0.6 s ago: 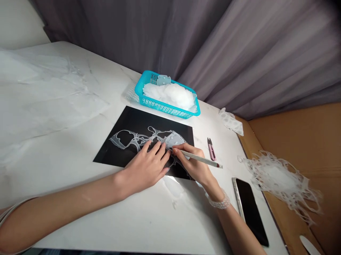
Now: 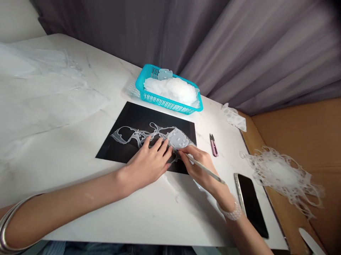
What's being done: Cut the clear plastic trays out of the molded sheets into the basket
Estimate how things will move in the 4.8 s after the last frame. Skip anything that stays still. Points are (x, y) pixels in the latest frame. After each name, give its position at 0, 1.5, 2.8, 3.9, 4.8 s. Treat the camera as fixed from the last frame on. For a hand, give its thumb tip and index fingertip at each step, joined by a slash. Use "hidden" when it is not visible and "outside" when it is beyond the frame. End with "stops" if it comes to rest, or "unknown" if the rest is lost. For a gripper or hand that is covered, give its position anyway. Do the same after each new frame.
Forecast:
craft knife with white wrapped handle: (202, 167) (243, 141) (212, 135) (225, 149) (205, 148)
clear molded plastic sheet with cut-out holes: (147, 137) (168, 136) (162, 133) stops
clear studded plastic tray: (178, 139) (208, 136) (176, 149) (171, 151) (173, 149)
left hand: (170, 161)/(171, 146) (170, 165)/(176, 151) (179, 143)/(181, 144) (182, 144)/(181, 143) (181, 150)/(182, 151)
right hand: (179, 150)/(177, 154) (227, 129)/(221, 130) (195, 132)/(185, 140) (199, 137)/(189, 152) (185, 150)/(182, 152)

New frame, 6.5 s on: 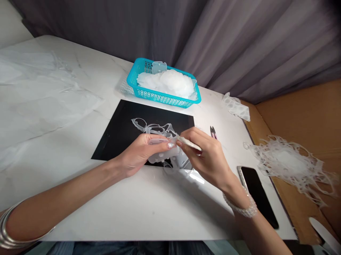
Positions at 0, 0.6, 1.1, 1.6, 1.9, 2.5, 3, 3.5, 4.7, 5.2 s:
craft knife with white wrapped handle: (189, 144) (187, 134) (181, 141) (201, 128) (227, 132) (224, 134) (234, 126) (172, 136) hidden (182, 127)
clear molded plastic sheet with cut-out holes: (156, 130) (156, 130) (156, 130) (156, 130) (156, 130) (156, 130) (156, 130) (157, 132) (72, 100) (122, 137)
clear studded plastic tray: (163, 149) (164, 152) (163, 150) (166, 155) (167, 155) (170, 158) (157, 137) (141, 132) hidden hidden
clear studded plastic tray: (182, 159) (182, 159) (182, 159) (182, 159) (182, 159) (182, 159) (182, 159) (153, 151) hidden (170, 145)
left hand: (176, 144)/(176, 148) (177, 156)/(173, 159) (175, 156)/(176, 160) (178, 159)/(180, 160) (180, 160)/(172, 159) (180, 161)/(172, 158) (156, 127)/(153, 125) (140, 120)/(138, 105) unknown
right hand: (184, 143)/(178, 147) (174, 147)/(177, 153) (177, 145)/(178, 151) (180, 137)/(183, 146) (185, 144)/(185, 143) (180, 154)/(178, 160) (198, 132)/(190, 135) (168, 144)/(168, 144) (95, 27)/(99, 2) (187, 143)/(177, 142)

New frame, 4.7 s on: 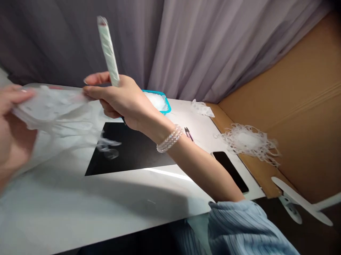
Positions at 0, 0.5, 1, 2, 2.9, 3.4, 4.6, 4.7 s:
craft knife with white wrapped handle: (109, 55) (160, 133) (167, 147) (179, 154) (185, 171) (177, 180) (204, 128) (205, 127)
clear molded plastic sheet with cut-out holes: (72, 127) (110, 151) (133, 153) (120, 153) (120, 154) (120, 153) (126, 148) (126, 148)
clear studded plastic tray: (51, 103) (152, 149) (161, 157) (153, 153) (153, 153) (153, 152) (172, 146) (173, 147)
right hand: (86, 90)/(89, 83) (166, 144)/(158, 146) (173, 152)/(162, 153) (160, 152)/(159, 159) (162, 165)/(159, 167) (160, 167)/(152, 164) (180, 129)/(175, 127) (182, 127)/(177, 125)

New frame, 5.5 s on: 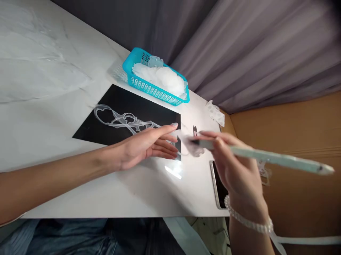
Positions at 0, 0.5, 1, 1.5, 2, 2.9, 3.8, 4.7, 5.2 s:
craft knife with white wrapped handle: (258, 155) (237, 200) (234, 186) (234, 173) (221, 195) (188, 153) (206, 144) (207, 146) (182, 148)
clear studded plastic tray: (192, 145) (160, 159) (160, 160) (160, 160) (160, 158) (159, 157) stops
left hand: (178, 126)/(180, 144) (175, 155)/(175, 158) (172, 151)/(171, 152) (172, 153)/(171, 156) (173, 157)/(170, 163) (171, 158)/(168, 155) (172, 150)/(172, 154) (171, 161)/(169, 164) (168, 159)/(156, 171)
right hand: (214, 138)/(198, 133) (194, 166)/(186, 162) (201, 154)/(186, 168) (219, 157)/(183, 161) (183, 162)/(170, 169) (173, 157)/(169, 161) (174, 149)/(174, 155) (172, 151)/(170, 149) (166, 159)/(166, 162)

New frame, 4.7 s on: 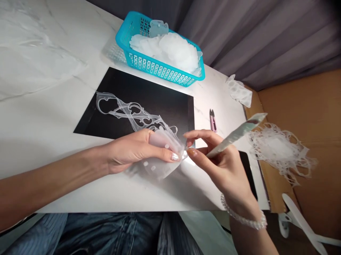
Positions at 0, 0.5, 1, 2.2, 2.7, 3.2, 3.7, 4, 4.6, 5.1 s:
craft knife with white wrapped handle: (234, 136) (197, 139) (231, 136) (221, 138) (226, 134) (256, 168) (261, 166) (257, 156) (285, 184) (283, 179)
clear studded plastic tray: (163, 155) (163, 155) (168, 150) (169, 161) (172, 168) (170, 167) (173, 171) (184, 156) (186, 167) (187, 170)
left hand: (182, 158)/(180, 161) (179, 155)/(165, 169) (184, 147)/(186, 149) (181, 162)/(177, 171) (188, 172)/(193, 172) (190, 164)/(190, 159) (190, 158)/(191, 157) (186, 155)/(193, 148) (183, 164)/(192, 163) (181, 162)/(192, 166)
right hand: (183, 144)/(181, 141) (177, 153)/(177, 156) (201, 133)/(197, 136) (181, 154)/(183, 162) (204, 136)/(201, 140) (186, 167)/(189, 167) (188, 167)/(192, 169) (202, 154)/(199, 156) (197, 162)/(194, 160) (200, 168)/(200, 165)

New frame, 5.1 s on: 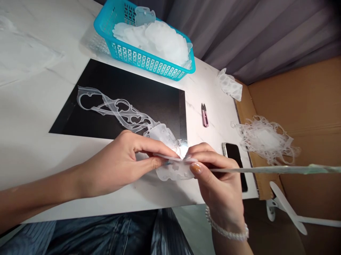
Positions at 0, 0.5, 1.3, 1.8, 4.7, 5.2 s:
craft knife with white wrapped handle: (269, 170) (266, 184) (256, 178) (258, 163) (231, 125) (180, 82)
clear studded plastic tray: (175, 166) (170, 165) (170, 185) (169, 177) hidden hidden
left hand: (170, 159)/(181, 162) (173, 171)/(179, 161) (179, 161)/(181, 162) (178, 150)/(178, 152) unknown
right hand: (188, 164)/(188, 161) (186, 160)/(183, 160) (185, 168)/(189, 168) (185, 158)/(187, 159) (235, 130)/(223, 131) (170, 83)/(167, 98)

